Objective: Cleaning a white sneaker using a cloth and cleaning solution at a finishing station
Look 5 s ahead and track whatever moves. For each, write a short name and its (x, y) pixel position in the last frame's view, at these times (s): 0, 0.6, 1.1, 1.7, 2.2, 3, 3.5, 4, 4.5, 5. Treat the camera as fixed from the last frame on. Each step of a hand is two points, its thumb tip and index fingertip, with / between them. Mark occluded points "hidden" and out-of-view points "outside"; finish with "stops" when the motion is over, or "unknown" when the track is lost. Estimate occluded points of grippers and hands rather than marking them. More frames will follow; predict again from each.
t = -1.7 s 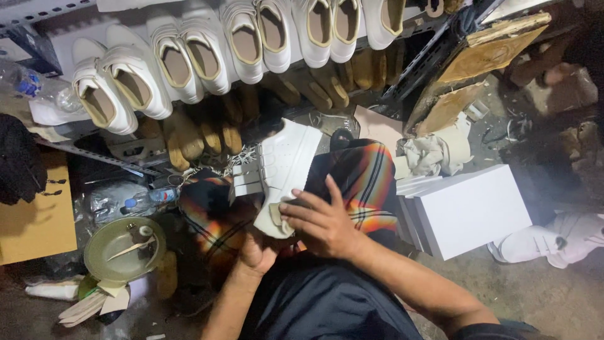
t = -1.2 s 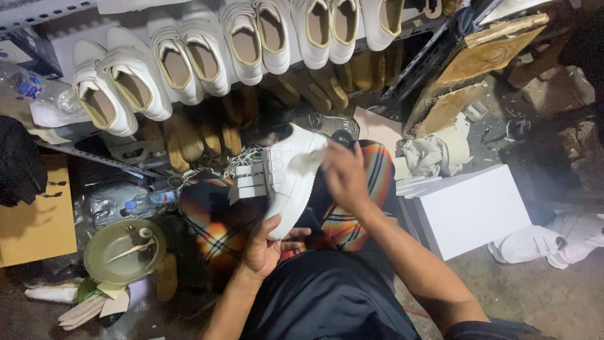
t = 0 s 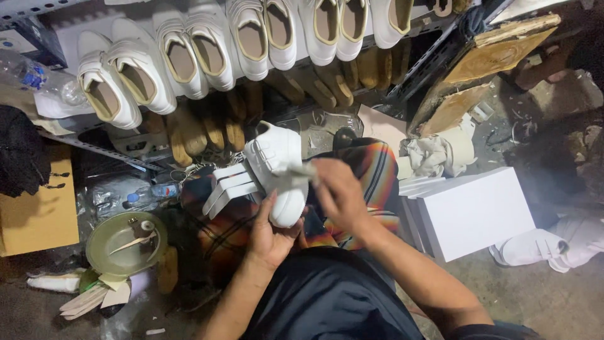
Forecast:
white sneaker with open straps: (281, 173) (285, 174) (285, 177) (286, 175) (286, 175) (285, 180) (287, 184) (290, 179) (289, 176) (286, 174)
small beige cleaning cloth: (294, 177) (291, 197) (289, 206) (292, 195) (292, 196) (290, 223) (287, 231) (293, 226) (310, 181) (284, 219)
left hand: (274, 191)/(288, 195) (279, 199)/(293, 199) (269, 200)/(288, 198) (283, 199)/(290, 199) (279, 201)/(291, 200) (280, 189)/(291, 189) (277, 190)/(293, 195) (281, 194)/(294, 189) (276, 201)/(298, 202) (272, 196)/(291, 194)
right hand: (313, 182)/(307, 175) (316, 205)/(301, 194) (314, 212)/(300, 202) (313, 204)/(303, 193) (317, 208)/(304, 197) (316, 220)/(301, 211) (308, 236)/(296, 227) (321, 233)/(303, 223) (326, 184)/(319, 180) (306, 227)/(296, 215)

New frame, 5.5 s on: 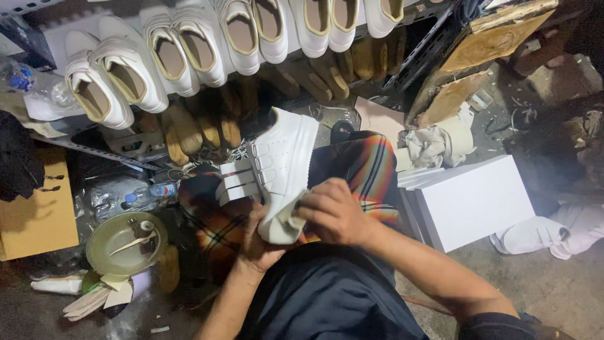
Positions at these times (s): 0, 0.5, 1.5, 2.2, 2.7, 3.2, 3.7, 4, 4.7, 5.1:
small beige cleaning cloth: (284, 222) (299, 150) (297, 157) (286, 182) (282, 214) (284, 223) (317, 165) (315, 155) (302, 164) (312, 134)
left hand: (269, 204)/(287, 199) (262, 212)/(295, 213) (253, 214)/(286, 219) (253, 209)/(288, 213) (256, 205)/(283, 211) (259, 195)/(285, 196) (256, 201)/(289, 206) (256, 203)/(289, 209) (260, 203)/(287, 208) (255, 208)/(289, 217)
right hand: (310, 217)/(297, 213) (321, 152)/(312, 147) (319, 158)/(312, 154) (310, 193)/(303, 183) (309, 214)/(298, 205) (310, 224)/(297, 220) (325, 170)/(321, 167) (322, 163)/(319, 156) (307, 164)/(307, 161) (321, 135)/(314, 125)

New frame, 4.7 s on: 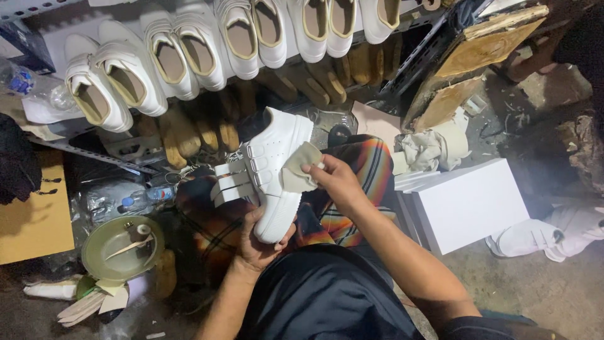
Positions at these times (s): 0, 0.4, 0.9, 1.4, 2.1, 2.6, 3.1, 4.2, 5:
white sneaker with open straps: (279, 173) (279, 178) (279, 178) (283, 182) (286, 186) (284, 185) (285, 182) (284, 169) (279, 164)
small beige cleaning cloth: (301, 167) (311, 137) (291, 182) (312, 137) (319, 130) (311, 135) (307, 134) (286, 192) (285, 196)
left hand: (260, 205)/(286, 210) (255, 210)/(288, 219) (253, 213)/(287, 219) (260, 212)/(290, 221) (257, 219)/(283, 228) (257, 219)/(281, 229) (264, 215)/(289, 225) (267, 200)/(285, 204) (274, 187)/(286, 195)
right hand: (306, 167)/(306, 164) (320, 138)/(313, 128) (308, 191)/(290, 182) (323, 150)/(316, 145) (331, 136)/(318, 123) (325, 143)/(312, 131) (317, 144)/(308, 135) (300, 201)/(288, 189) (296, 209)/(288, 195)

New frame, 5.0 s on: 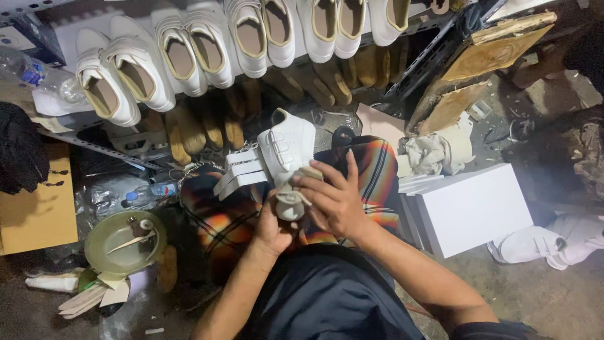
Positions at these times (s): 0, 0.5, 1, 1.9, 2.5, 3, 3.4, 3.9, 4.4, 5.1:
white sneaker with open straps: (287, 162) (285, 167) (286, 163) (290, 162) (286, 163) (286, 166) (295, 171) (292, 174) (290, 179) (285, 172)
small beige cleaning cloth: (293, 194) (291, 202) (293, 192) (293, 195) (304, 176) (290, 210) (323, 131) (317, 161) (326, 141) (333, 156)
left hand: (281, 185)/(292, 193) (282, 175)/(308, 175) (285, 178)/(299, 180) (282, 183)/(296, 195) (270, 186)/(290, 191) (272, 185)/(300, 186) (272, 200)/(302, 210) (265, 206)/(292, 212) (262, 209)/(291, 215) (262, 208)/(264, 205)
right hand: (304, 207)/(296, 193) (310, 216)/(293, 210) (306, 203)/(300, 187) (310, 201)/(299, 188) (314, 195)/(308, 180) (302, 227)/(293, 218) (331, 142)/(325, 133) (314, 181)/(303, 168) (334, 153)/(334, 143) (340, 162)/(334, 160)

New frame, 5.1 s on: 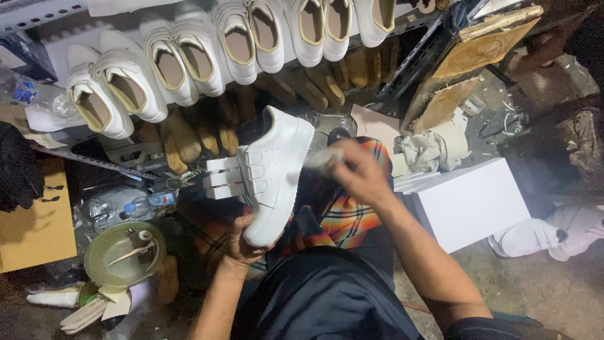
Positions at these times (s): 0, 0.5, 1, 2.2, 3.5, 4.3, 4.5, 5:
white sneaker with open straps: (277, 177) (277, 183) (272, 183) (280, 192) (271, 182) (274, 180) (279, 183) (284, 185)
small beige cleaning cloth: (323, 159) (313, 128) (302, 154) (313, 146) (309, 132) (294, 169) (306, 145) (299, 160)
left hand: (255, 214)/(257, 211) (253, 210)/(271, 213) (237, 227)/(255, 230) (237, 227)/(261, 231) (240, 223)/(279, 227) (248, 216)/(282, 222) (253, 216)/(286, 225) (261, 214)/(290, 221)
right hand: (330, 165)/(324, 163) (320, 135)/(315, 134) (328, 151)/(312, 139) (328, 154)/(317, 152) (318, 139)/(308, 128) (302, 179)/(288, 172) (320, 154)/(307, 147) (305, 171)/(301, 170)

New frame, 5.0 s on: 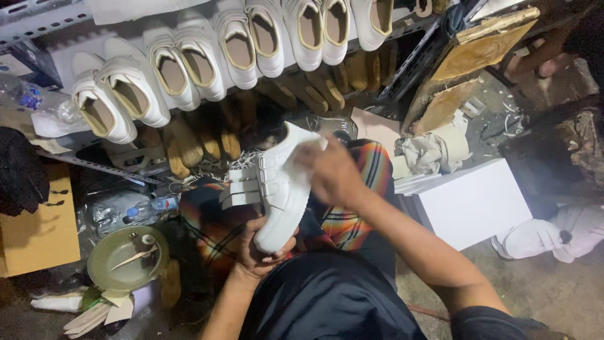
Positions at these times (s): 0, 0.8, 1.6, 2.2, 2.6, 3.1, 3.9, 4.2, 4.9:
small beige cleaning cloth: (298, 161) (294, 173) (302, 136) (279, 159) (277, 196) (285, 154) (278, 204) (325, 125) (309, 114)
left hand: (262, 216)/(291, 222) (267, 221)/(282, 225) (268, 226)/(285, 220) (269, 217)/(284, 219) (270, 225)/(278, 231) (274, 226)/(277, 237) (268, 216)/(278, 226) (265, 214)/(281, 222) (257, 197)/(284, 197)
right hand: (305, 172)/(300, 172) (302, 192)/(287, 186) (311, 144)/(307, 134) (289, 175)/(280, 166) (286, 197)/(278, 194) (299, 163)/(292, 159) (293, 207)/(282, 202) (333, 131)/(327, 134) (311, 118)/(310, 112)

